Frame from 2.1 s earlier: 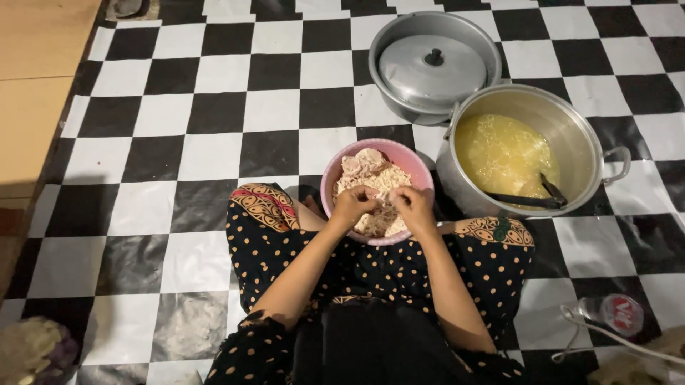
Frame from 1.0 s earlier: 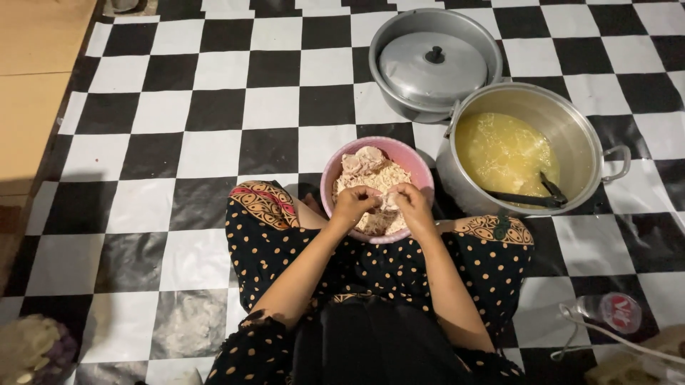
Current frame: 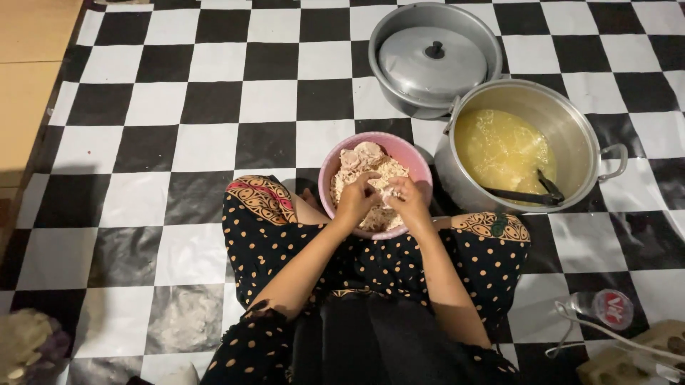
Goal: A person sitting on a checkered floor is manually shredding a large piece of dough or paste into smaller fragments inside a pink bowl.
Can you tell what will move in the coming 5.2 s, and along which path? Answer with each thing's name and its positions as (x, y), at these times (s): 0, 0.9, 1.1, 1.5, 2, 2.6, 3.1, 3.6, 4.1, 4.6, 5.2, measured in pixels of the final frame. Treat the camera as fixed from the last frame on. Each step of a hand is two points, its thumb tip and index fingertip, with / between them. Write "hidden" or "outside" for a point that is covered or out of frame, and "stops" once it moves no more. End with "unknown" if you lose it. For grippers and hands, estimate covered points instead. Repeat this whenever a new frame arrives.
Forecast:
small pale piece of chicken: (383, 188) (389, 167) (406, 163) (408, 175) (389, 182) (386, 181) (385, 177) (391, 181) (387, 179) (399, 169) (408, 180)
left hand: (377, 200)/(378, 178) (387, 182)/(381, 179) (377, 188)/(373, 185) (389, 181)/(387, 178) (382, 184)/(385, 184) (383, 186)/(383, 181) (382, 187)/(380, 170) (383, 185)/(374, 157) (384, 185)/(375, 156) (377, 185)/(377, 166) (395, 177)/(395, 171)
right hand: (386, 200)/(390, 178) (402, 171)/(398, 155) (406, 167)/(404, 159) (413, 182)/(409, 175) (396, 184)/(395, 166) (391, 185)/(394, 171) (392, 183)/(391, 175) (404, 185)/(398, 177) (392, 188)/(390, 179) (410, 173)/(405, 162) (410, 181)/(408, 174)

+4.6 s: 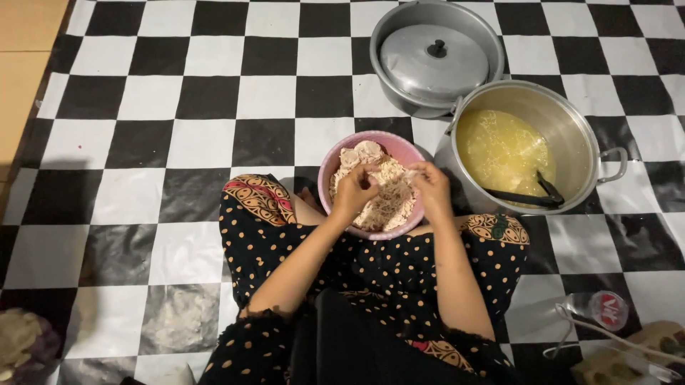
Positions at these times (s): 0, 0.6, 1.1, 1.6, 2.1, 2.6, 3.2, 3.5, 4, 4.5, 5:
small pale piece of chicken: (400, 174) (409, 186) (390, 185) (386, 189) (396, 193) (393, 188) (401, 175) (418, 187) (409, 186) (397, 185) (402, 186)
left hand: (378, 190)/(378, 171) (394, 180)/(394, 174) (380, 186)/(379, 187) (385, 197)/(383, 190) (385, 193)/(383, 192) (392, 191)/(388, 189) (383, 184)/(387, 169) (398, 204)/(399, 198) (396, 194)/(396, 188) (391, 190)/(390, 182) (392, 195)/(390, 188)
right hand: (412, 179)/(407, 168) (411, 187)/(409, 179) (400, 193)/(400, 185) (391, 196)/(392, 187) (408, 190)/(403, 179) (397, 194)/(392, 185) (415, 178)/(409, 168) (419, 190)/(418, 185) (423, 187)/(419, 177) (405, 192)/(402, 181) (409, 188)/(405, 178)

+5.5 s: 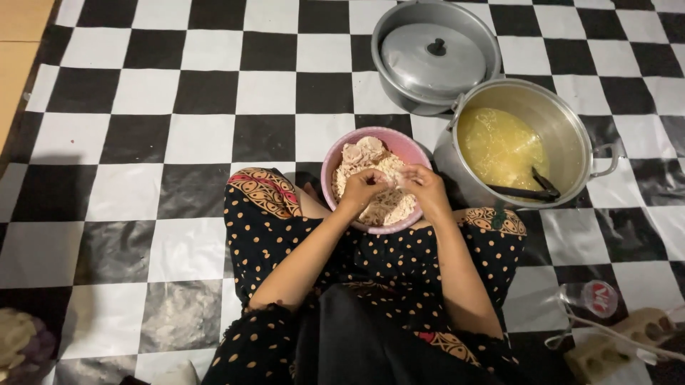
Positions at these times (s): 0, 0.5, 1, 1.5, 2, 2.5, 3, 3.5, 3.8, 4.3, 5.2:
large pale chunk of cooked chicken: (364, 150) (364, 150) (364, 150) (364, 150) (364, 150) (352, 143) (370, 148) (378, 161) (378, 155) stops
left hand: (389, 189)/(387, 182) (392, 191)/(389, 184) (367, 200)/(365, 196) (351, 185)/(349, 184) (368, 198)/(367, 188) (368, 194)/(367, 193) (369, 167)/(362, 152) (360, 173)/(370, 160) (372, 182)/(373, 169) (372, 186)/(373, 181) (373, 188)/(374, 181)
right hand: (402, 185)/(399, 168) (398, 192)/(396, 176) (393, 181)/(391, 179) (375, 209)/(373, 199) (398, 177)/(398, 174) (353, 163)/(352, 141) (384, 163)/(394, 147) (393, 181)/(387, 173) (380, 178)/(380, 172) (389, 186)/(383, 178) (386, 187)/(381, 181)

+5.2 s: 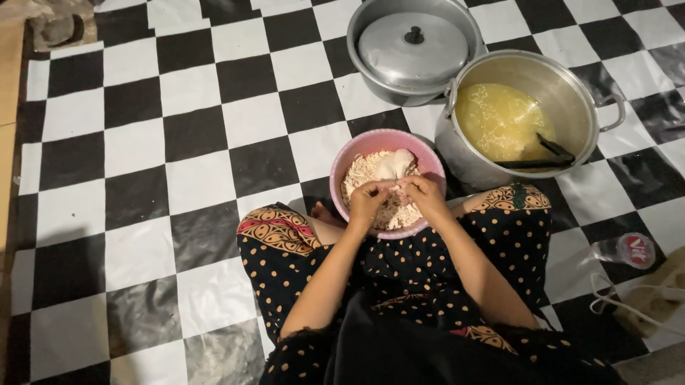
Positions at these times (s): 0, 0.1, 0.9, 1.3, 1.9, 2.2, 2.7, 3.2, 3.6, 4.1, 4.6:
large pale chunk of cooked chicken: (394, 164) (394, 164) (394, 164) (394, 164) (394, 164) (394, 164) (394, 164) (395, 162) (390, 151) (382, 145) (393, 159)
small pale piece of chicken: (395, 189) (393, 186) (399, 189) (416, 184) (405, 190) (403, 189) (416, 184) hidden hidden hidden hidden
left hand: (392, 193)/(391, 186) (393, 194)/(392, 186) (397, 194)/(395, 182) (407, 207)/(405, 198) (405, 198)/(400, 195) (403, 199)/(399, 195) (377, 195)/(374, 189) (400, 180)/(386, 161) (379, 169)/(375, 163) (377, 157)/(374, 144) (372, 169)/(370, 162)
right hand: (405, 188)/(398, 183) (404, 189)/(398, 181) (403, 195)/(399, 188) (417, 195)/(411, 182) (414, 197)/(409, 186) (415, 193)/(410, 185) (417, 192)/(415, 180) (407, 182)/(408, 172) (398, 164)/(395, 151) (385, 174)/(389, 153) (408, 172)/(403, 156)

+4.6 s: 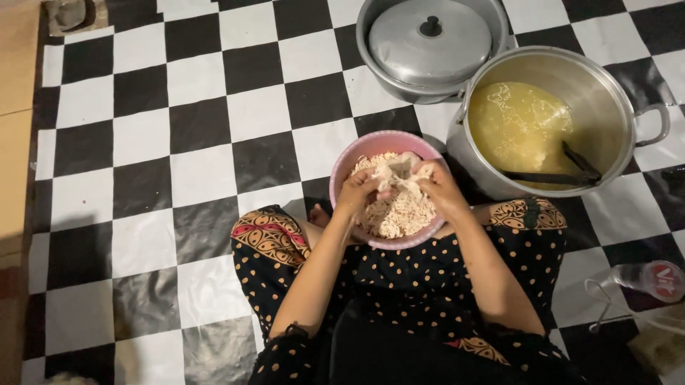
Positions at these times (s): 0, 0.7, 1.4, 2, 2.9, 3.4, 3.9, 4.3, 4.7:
left hand: (379, 180)/(379, 171) (391, 200)/(390, 185) (391, 198)/(387, 180) (393, 202)/(390, 182) (390, 198)/(390, 185) (393, 199)/(394, 184) (397, 203)/(398, 188) stops
right hand: (417, 187)/(414, 170) (401, 196)/(399, 181) (401, 197)/(399, 183) (420, 191)/(414, 182) (416, 196)/(414, 186) (411, 200)/(405, 191) (405, 197)/(404, 188) (415, 196)/(408, 189) (414, 197)/(411, 189)

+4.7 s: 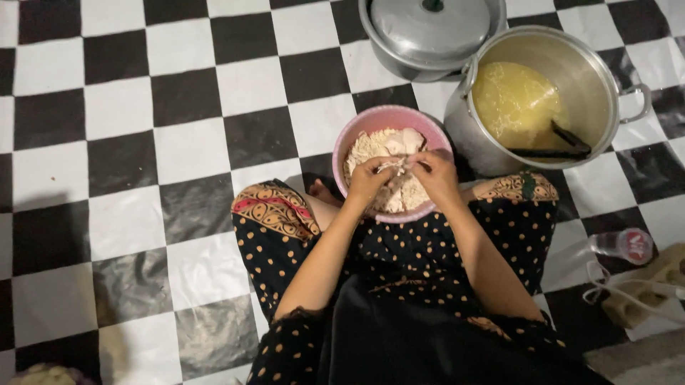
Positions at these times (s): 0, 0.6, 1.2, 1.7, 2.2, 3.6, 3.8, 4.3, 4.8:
left hand: (393, 171)/(395, 162) (394, 173)/(394, 158) (396, 177)/(394, 160) (396, 178)/(396, 160) (397, 178)/(395, 151) (386, 163)/(385, 154) (386, 165)/(384, 152) (377, 182)/(376, 184) (390, 177)/(389, 176)
right hand: (413, 169)/(410, 161) (409, 170)/(405, 161) (402, 177)/(403, 163) (401, 176)/(401, 161) (409, 175)/(403, 165) (413, 159)/(406, 148) (396, 167)/(395, 147) (417, 174)/(408, 169) (416, 168)/(411, 158)

